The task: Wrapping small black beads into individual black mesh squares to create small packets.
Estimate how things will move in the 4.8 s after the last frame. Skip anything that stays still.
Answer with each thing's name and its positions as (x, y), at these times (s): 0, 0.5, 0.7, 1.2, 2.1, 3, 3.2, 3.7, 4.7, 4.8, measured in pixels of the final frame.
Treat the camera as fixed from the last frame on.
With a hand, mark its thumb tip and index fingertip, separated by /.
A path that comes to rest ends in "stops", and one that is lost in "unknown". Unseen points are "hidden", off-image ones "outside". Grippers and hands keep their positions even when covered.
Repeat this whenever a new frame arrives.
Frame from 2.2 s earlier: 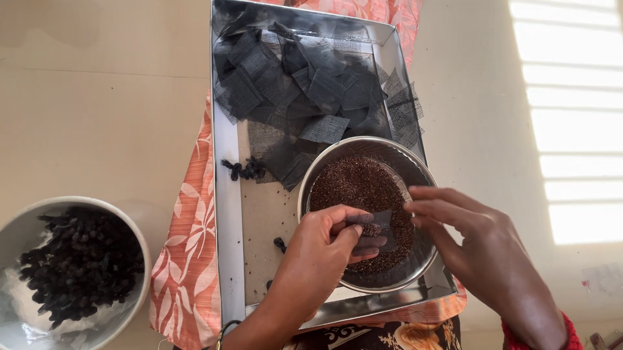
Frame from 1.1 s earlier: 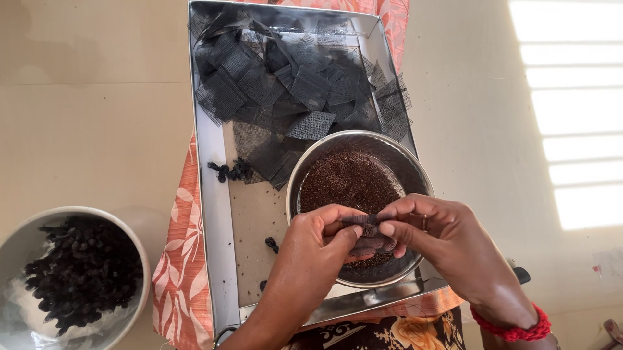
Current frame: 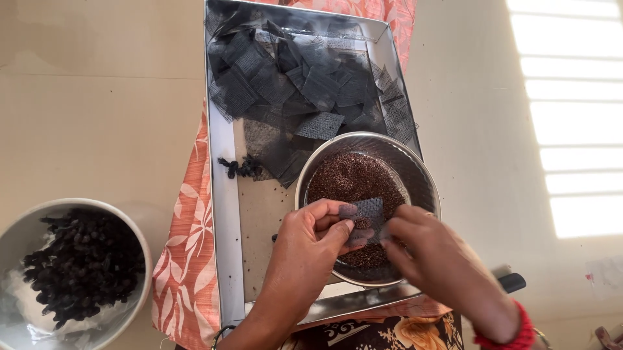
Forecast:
black mesh square: (366, 219) (370, 226) (372, 226) (369, 226) (369, 224) (386, 244) (388, 254) (381, 251) (382, 256) (387, 259)
left hand: (351, 219)/(361, 214) (352, 223)/(363, 220) (353, 224)/(363, 221) (357, 229)/(370, 227) (360, 231)/(368, 223) (366, 243)/(375, 231) (375, 252)/(379, 244) (371, 253)/(370, 248) (373, 269)/(375, 256) (375, 275)/(376, 263)
right hand: (387, 246)/(390, 240) (396, 232)/(389, 219) (397, 255)/(384, 223) (390, 237)/(380, 227) (391, 234)/(380, 214) (400, 243)/(388, 231) (396, 250)/(383, 239) (396, 260)/(381, 245) (395, 259)/(385, 252) (399, 254)/(389, 250)

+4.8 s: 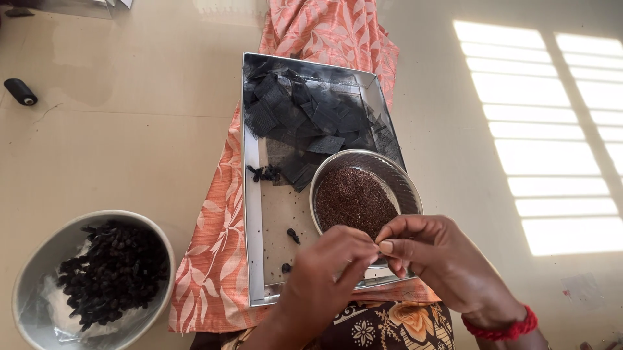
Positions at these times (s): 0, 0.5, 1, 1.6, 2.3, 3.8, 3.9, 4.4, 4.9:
black mesh square: (378, 249) (370, 248) (376, 253) (368, 270) hidden hidden hidden hidden hidden
black mesh square: (326, 145) (326, 145) (326, 145) (326, 145) (326, 145) (346, 214) (348, 215) (344, 228) (341, 231)
left hand: (369, 258)/(369, 250) (357, 244)/(366, 241) (375, 277)/(378, 256) (368, 282)/(365, 282) (288, 255)/(288, 244) (334, 205)/(342, 203) (332, 211)/(340, 206) (327, 219)/(337, 219) (339, 226)/(349, 223)
right hand: (387, 246)/(380, 244) (376, 253)/(369, 243) (389, 262)/(382, 254) (380, 275)/(372, 268) (302, 216)/(298, 206) (357, 244)/(351, 234) (356, 242)/(355, 238) (368, 230)/(359, 221) (359, 232)/(347, 222)

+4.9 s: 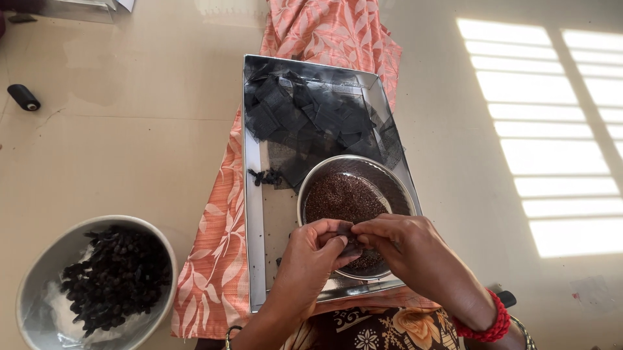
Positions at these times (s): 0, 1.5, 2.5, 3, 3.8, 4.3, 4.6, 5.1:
black mesh square: (349, 240) (358, 244) (359, 233) (357, 233) (364, 241) (366, 242) (368, 243) (367, 248)
left hand: (346, 234)/(357, 230) (349, 237)/(354, 235) (348, 236)/(356, 241) (351, 240)/(359, 235) (361, 245)/(360, 242) (362, 247)/(356, 229) (359, 240)/(362, 230) (365, 250)/(369, 244)
right hand: (368, 240)/(354, 230) (368, 261)/(357, 238) (375, 236)/(370, 233) (376, 238)/(370, 219) (371, 245)/(363, 229) (370, 256)/(354, 230) (380, 245)/(368, 236) (377, 249)/(365, 243)

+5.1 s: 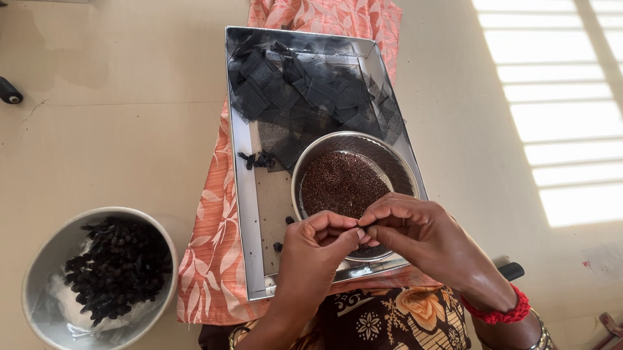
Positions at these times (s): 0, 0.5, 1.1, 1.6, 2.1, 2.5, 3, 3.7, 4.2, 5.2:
black mesh square: (363, 230) (364, 230) (361, 227) (357, 234) (371, 236) (365, 226) (368, 228) (367, 230) (391, 248) hidden
left hand: (360, 233)/(364, 227) (354, 229)/(363, 223) (358, 232)/(356, 224) (350, 230)/(353, 224) (363, 246)/(365, 244) (346, 221)/(356, 215) (362, 242)/(365, 226) (358, 234)/(365, 223) (391, 276)/(387, 265) (289, 263)/(289, 255)
right hand: (372, 232)/(359, 225) (376, 230)/(364, 226) (368, 233)/(359, 227) (367, 246)/(359, 230) (381, 237)/(374, 237) (381, 231)/(369, 223) (378, 231)/(368, 226) (380, 236)/(369, 227) (403, 251)/(398, 252) (278, 162)/(280, 142)

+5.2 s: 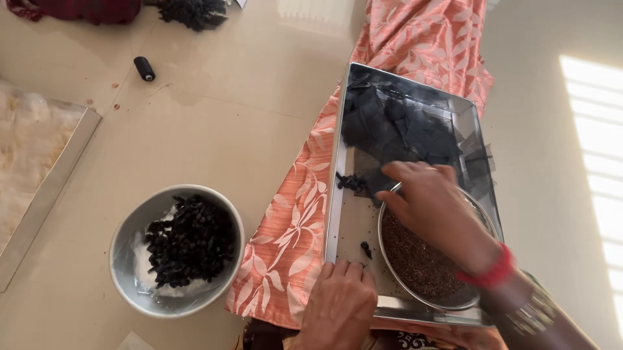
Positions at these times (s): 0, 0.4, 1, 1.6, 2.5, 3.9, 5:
black mesh square: hidden hidden (421, 167) (429, 181) hidden (397, 169) (437, 225)
steel bowl of beads: (435, 245) (435, 245) (435, 245) (435, 245) (442, 254) (443, 252) (433, 258)
left hand: (361, 289)/(362, 281) (361, 289)/(362, 283) (410, 199)/(393, 167) (423, 177)/(424, 176) (360, 178)/(365, 167) (400, 167)/(394, 164) (428, 214)/(428, 212)
right hand: (383, 192)/(388, 175) (391, 164)/(385, 152) (439, 165)/(439, 152) (460, 169)/(465, 159) (476, 207)/(462, 195) (482, 217)/(474, 202) (456, 226)/(452, 208)

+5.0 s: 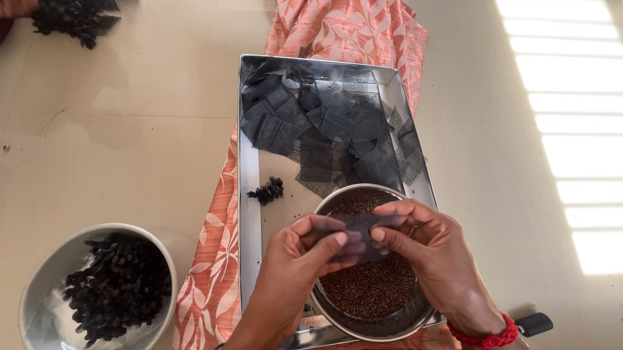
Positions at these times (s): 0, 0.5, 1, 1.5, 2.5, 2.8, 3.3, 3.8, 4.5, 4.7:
black mesh square: (360, 238) (282, 140) stops
black mesh square: hidden hidden (375, 158) (366, 162) (367, 236) (363, 242) (370, 259) (373, 263) (379, 260) (384, 257)
left hand: (342, 233)/(346, 227) (270, 142)/(277, 138) (302, 156)/(290, 125) (345, 195)/(340, 173) (350, 225)/(361, 219) (349, 231)/(360, 229) (360, 240)/(378, 240) (366, 251)/(384, 245) stops
right hand: (380, 236)/(375, 214) (392, 233)/(383, 218) (379, 175)/(383, 147) (373, 174)/(375, 163) (390, 269)/(382, 247) (402, 281)/(384, 262) (396, 266)/(386, 254) (394, 264)/(378, 245) (410, 246)/(401, 236) (409, 254)/(401, 228)

